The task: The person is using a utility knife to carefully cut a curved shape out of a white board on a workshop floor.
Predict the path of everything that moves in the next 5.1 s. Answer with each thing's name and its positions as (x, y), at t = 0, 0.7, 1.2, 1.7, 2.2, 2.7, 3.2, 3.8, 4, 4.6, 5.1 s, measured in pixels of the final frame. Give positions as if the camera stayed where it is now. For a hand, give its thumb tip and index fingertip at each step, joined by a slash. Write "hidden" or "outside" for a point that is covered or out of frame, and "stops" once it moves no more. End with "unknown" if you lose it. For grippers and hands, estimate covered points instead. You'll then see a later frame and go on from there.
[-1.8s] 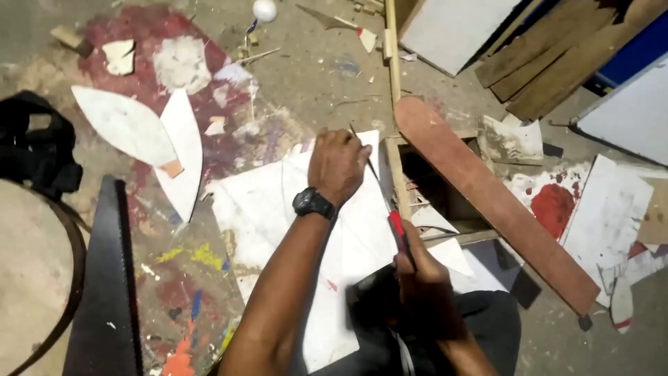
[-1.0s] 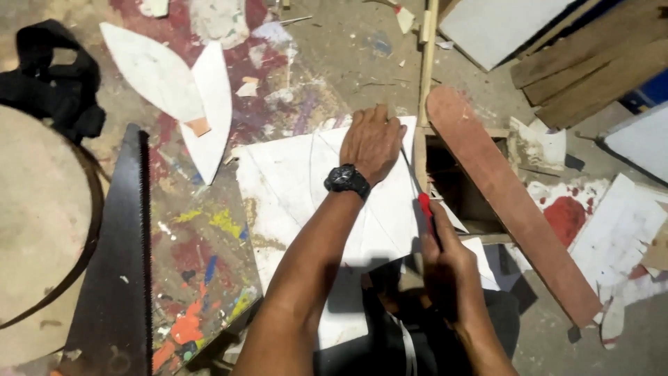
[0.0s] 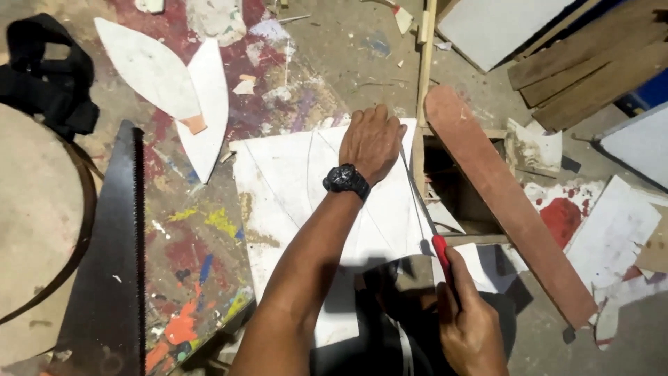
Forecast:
red-handled utility knife: (438, 243) (423, 205) (439, 233) (443, 245) (423, 210) (439, 245) (429, 234) (420, 201) (433, 234) (420, 212) (432, 238)
right hand: (444, 289)/(448, 245) (427, 236)/(432, 205) (448, 275)/(451, 233) (451, 286)/(454, 247) (425, 254)/(425, 205) (448, 289)/(451, 248) (435, 274)/(438, 233) (425, 236)/(424, 197) (438, 275)/(439, 234) (429, 252)/(424, 211) (436, 302)/(432, 233)

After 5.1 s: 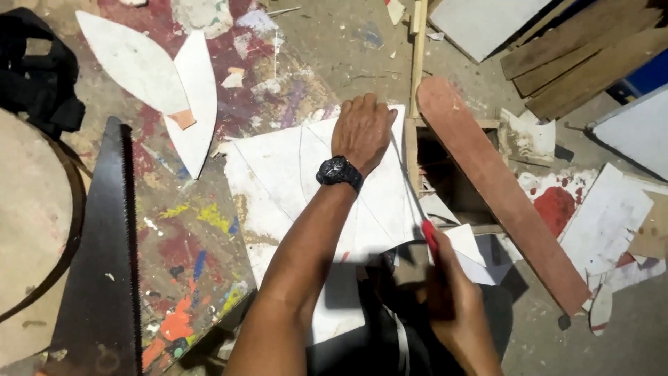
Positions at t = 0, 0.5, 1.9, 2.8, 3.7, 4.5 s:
red-handled utility knife: (427, 229) (434, 251) (427, 227) (408, 203) (405, 201) (443, 268)
left hand: (392, 111)/(381, 122) (392, 114)/(381, 123) (386, 119)/(377, 123) (381, 121)/(376, 125) stops
right hand: (432, 291)/(426, 223) (442, 300)/(449, 256) (435, 265)/(440, 226) (410, 238)/(416, 199) (408, 234)/(415, 199) (453, 324)/(458, 281)

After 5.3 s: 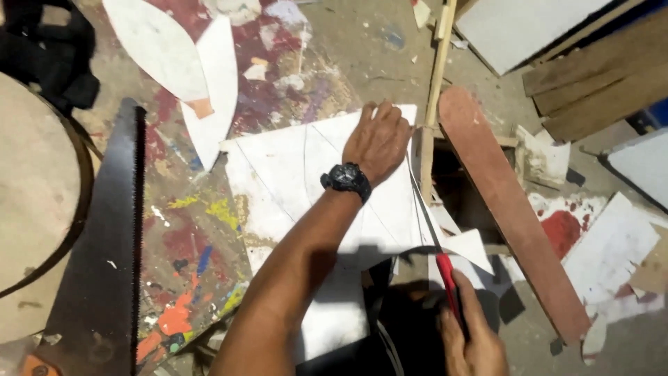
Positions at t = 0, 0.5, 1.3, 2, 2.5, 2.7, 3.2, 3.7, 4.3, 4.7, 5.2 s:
red-handled utility knife: (443, 261) (299, 228) (436, 217) (444, 248) (429, 214) (430, 216) (437, 207) (443, 239) (465, 293) (437, 223) (435, 231)
white board with pencilled curves: (307, 205) (153, 236) (315, 201) (314, 207) (317, 210) (313, 213) (320, 205) (320, 210) (322, 209) (320, 207) (316, 206)
left hand: (398, 126)/(396, 133) (257, 164)/(258, 162) (418, 128)/(402, 136) (413, 128)/(403, 134) (413, 129)/(401, 140) (413, 127)/(402, 137) (413, 125)/(404, 132) (411, 125)/(405, 136) (411, 125)/(404, 130) (401, 127)/(402, 132) (407, 126)/(403, 128)
right hand: (448, 305)/(453, 264) (309, 265)/(301, 222) (433, 253)/(438, 211) (449, 296)/(455, 252) (432, 246)/(433, 212) (439, 243)/(441, 210) (441, 251)/(445, 214) (453, 283)/(456, 243) (471, 340)/(479, 299) (442, 269)/(443, 224) (434, 300)/(445, 236)

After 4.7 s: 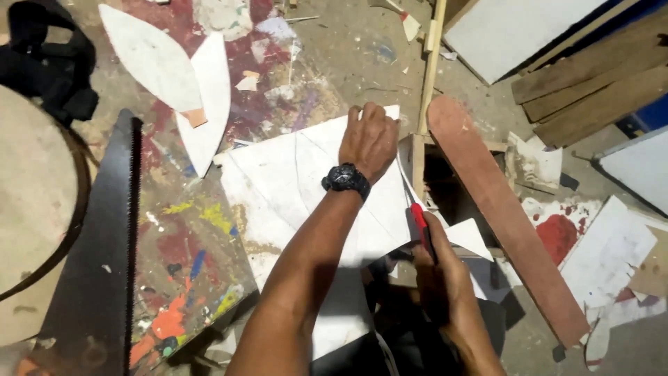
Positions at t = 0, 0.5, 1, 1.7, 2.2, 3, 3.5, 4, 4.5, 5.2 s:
red-handled utility knife: (417, 213) (417, 221) (436, 245) (430, 243) (426, 232) (421, 220) (432, 246) (418, 212) (416, 216) (419, 209)
left hand: (383, 126)/(384, 132) (388, 126)/(385, 129) (394, 125)/(395, 132) (402, 134)/(390, 137) (396, 132)/(389, 137) (389, 130)/(387, 133) (386, 132)/(388, 134) (389, 129)/(387, 135) (391, 128)/(387, 131) (396, 131)/(384, 133)
right hand: (423, 255)/(424, 214) (417, 286)/(426, 226) (441, 287)/(444, 243) (435, 280)/(440, 242) (431, 261)/(429, 227) (424, 250)/(426, 216) (438, 274)/(431, 253) (423, 247)/(426, 214) (432, 274)/(434, 237) (426, 242)/(425, 206)

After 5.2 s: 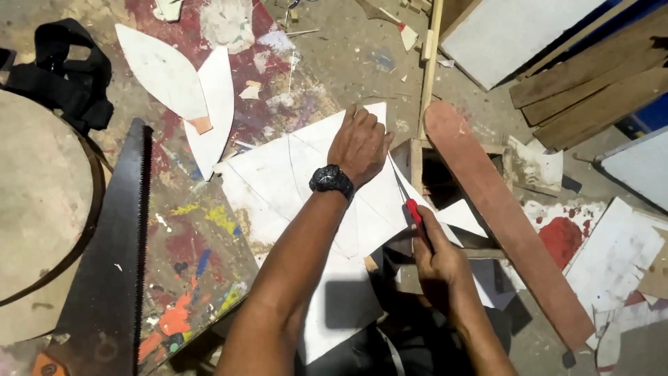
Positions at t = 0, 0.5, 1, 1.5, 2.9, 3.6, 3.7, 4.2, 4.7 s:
red-handled utility knife: (412, 208) (441, 268) (410, 213) (408, 210) (433, 256) (417, 222) (418, 221) (431, 256) (423, 235)
left hand: (389, 134)/(379, 136) (379, 131)/(377, 137) (379, 130)/(376, 135) (378, 127)/(376, 133) (375, 124)/(371, 129) (370, 124)/(372, 130) (369, 125)/(370, 132) stops
right hand: (420, 240)/(419, 205) (451, 310)/(452, 268) (412, 247)/(418, 215) (410, 238)/(416, 206) (448, 299)/(448, 259) (424, 262)/(427, 224) (425, 259)/(429, 222) (442, 296)/(446, 260) (429, 267)/(430, 229)

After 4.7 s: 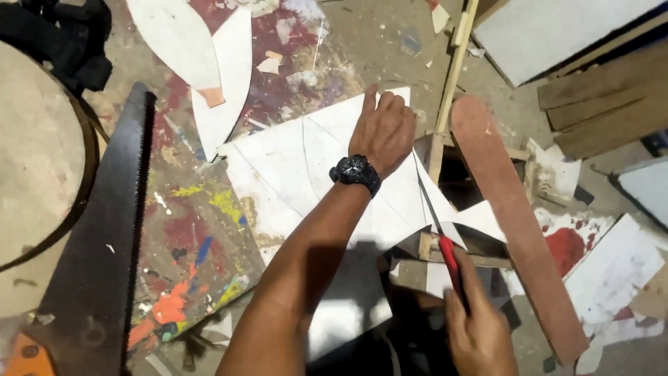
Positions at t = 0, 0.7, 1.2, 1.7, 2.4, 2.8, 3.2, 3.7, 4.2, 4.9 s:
red-handled utility knife: (445, 244) (435, 221) (451, 250) (431, 215) (434, 201) (438, 211) (462, 276) (461, 263) (446, 230) (450, 259)
left hand: (400, 117)/(401, 124) (415, 124)/(404, 125) (411, 124)/(403, 121) (408, 117)/(402, 119) (406, 112)/(400, 115) stops
right hand: (448, 281)/(453, 238) (439, 260)/(444, 221) (459, 307)/(460, 255) (434, 242)/(432, 206) (439, 239)/(445, 202) (446, 246)/(450, 208) (469, 317)/(475, 278) (468, 311)/(473, 267) (452, 272)/(455, 232) (459, 298)/(461, 253)

